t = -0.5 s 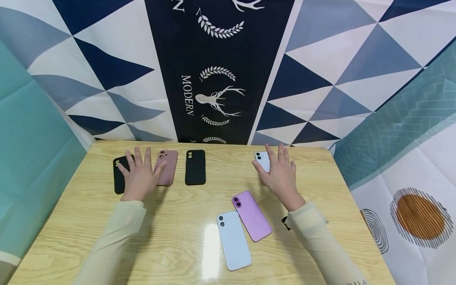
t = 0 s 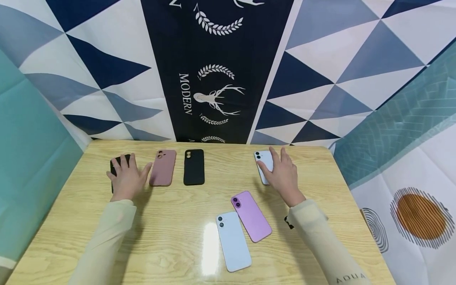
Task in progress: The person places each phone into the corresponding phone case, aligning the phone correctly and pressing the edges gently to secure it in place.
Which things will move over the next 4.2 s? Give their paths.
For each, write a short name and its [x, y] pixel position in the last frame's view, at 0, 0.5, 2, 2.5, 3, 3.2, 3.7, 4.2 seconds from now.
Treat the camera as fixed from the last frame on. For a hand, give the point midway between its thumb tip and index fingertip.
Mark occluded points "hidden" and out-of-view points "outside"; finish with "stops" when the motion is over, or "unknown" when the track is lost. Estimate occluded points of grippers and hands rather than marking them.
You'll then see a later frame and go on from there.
left hand: [148, 158] [140, 163] [130, 174] [129, 177] [130, 178] [129, 177] [127, 176] [122, 174]
right hand: [273, 155] [275, 158] [276, 163] [276, 170] [274, 173] [273, 174] [274, 171] [278, 167]

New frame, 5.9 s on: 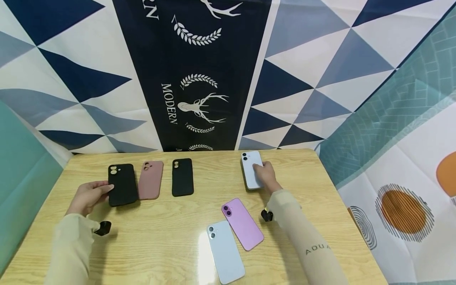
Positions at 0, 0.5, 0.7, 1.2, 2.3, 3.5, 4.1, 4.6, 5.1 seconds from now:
black phone case: [123, 184] [138, 177] [140, 174] [146, 171] [158, 168] [165, 166] [170, 166] [173, 165] [177, 165]
pale blue-white phone: [253, 169] [252, 169] [251, 168] [249, 168] [244, 168] [241, 169] [239, 170] stops
left hand: [119, 184] [134, 175] [136, 172] [141, 168] [153, 167] [161, 165] [167, 165] [170, 164] [173, 163]
right hand: [266, 164] [265, 163] [264, 163] [261, 163] [255, 164] [253, 164] stops

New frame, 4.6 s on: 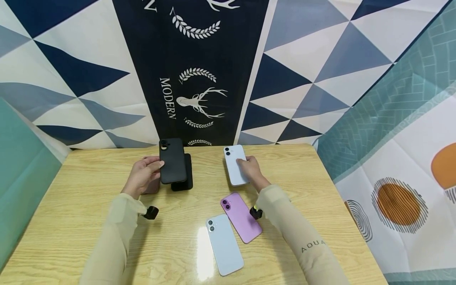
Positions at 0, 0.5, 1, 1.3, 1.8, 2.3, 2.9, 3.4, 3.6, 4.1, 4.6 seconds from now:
black phone case: [172, 161] [176, 160] [180, 160] [184, 160] [188, 160] [190, 161] [196, 161] [201, 161] [203, 162] [206, 162] [208, 163]
pale blue-white phone: [237, 165] [236, 165] [235, 165] [234, 165] [234, 165] [232, 165] [229, 165] stops
left hand: [169, 159] [172, 158] [176, 158] [180, 157] [185, 158] [186, 158] [192, 159] [197, 159] [199, 160] [202, 160] [204, 161]
right hand: [248, 160] [248, 160] [247, 159] [246, 159] [246, 159] [243, 159] [240, 159] [238, 160] stops

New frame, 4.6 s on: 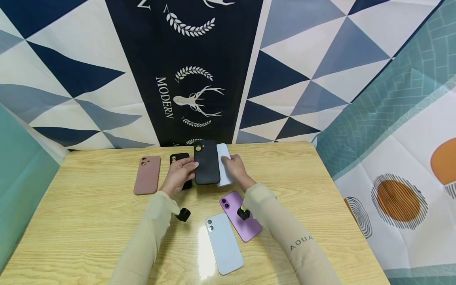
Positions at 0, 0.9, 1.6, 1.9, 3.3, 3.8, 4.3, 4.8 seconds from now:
black phone case: [207, 162] [210, 164] [212, 164] stops
left hand: [203, 160] [206, 162] [209, 163] [209, 163] [214, 165] [215, 166] stops

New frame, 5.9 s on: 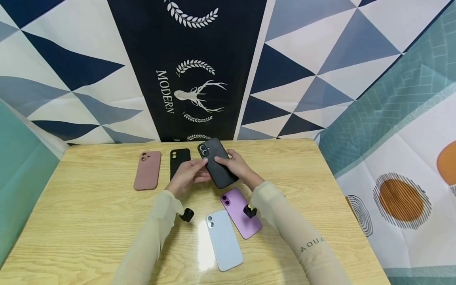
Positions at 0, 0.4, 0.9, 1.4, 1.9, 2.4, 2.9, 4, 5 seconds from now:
black phone case: [217, 163] [219, 167] [220, 169] [220, 169] [216, 168] [202, 154] [194, 145] stops
left hand: [215, 161] [206, 157] [209, 160] [210, 162] [205, 162] [190, 155] [184, 150] [185, 150] [203, 152]
right hand: [225, 157] [224, 161] [223, 163] [223, 165] [220, 160] [232, 148] [226, 154] [224, 155] [218, 156]

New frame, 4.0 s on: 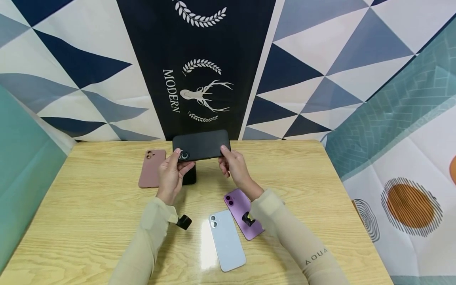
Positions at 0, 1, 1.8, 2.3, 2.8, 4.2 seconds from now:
black phone case: [202, 146] [203, 145] [199, 146] [195, 148] [199, 155] [210, 152]
left hand: [189, 150] [208, 152] [204, 153] [198, 154] [198, 154] [203, 154]
right hand: [229, 156] [223, 156] [224, 151] [223, 155] [225, 150] [237, 145]

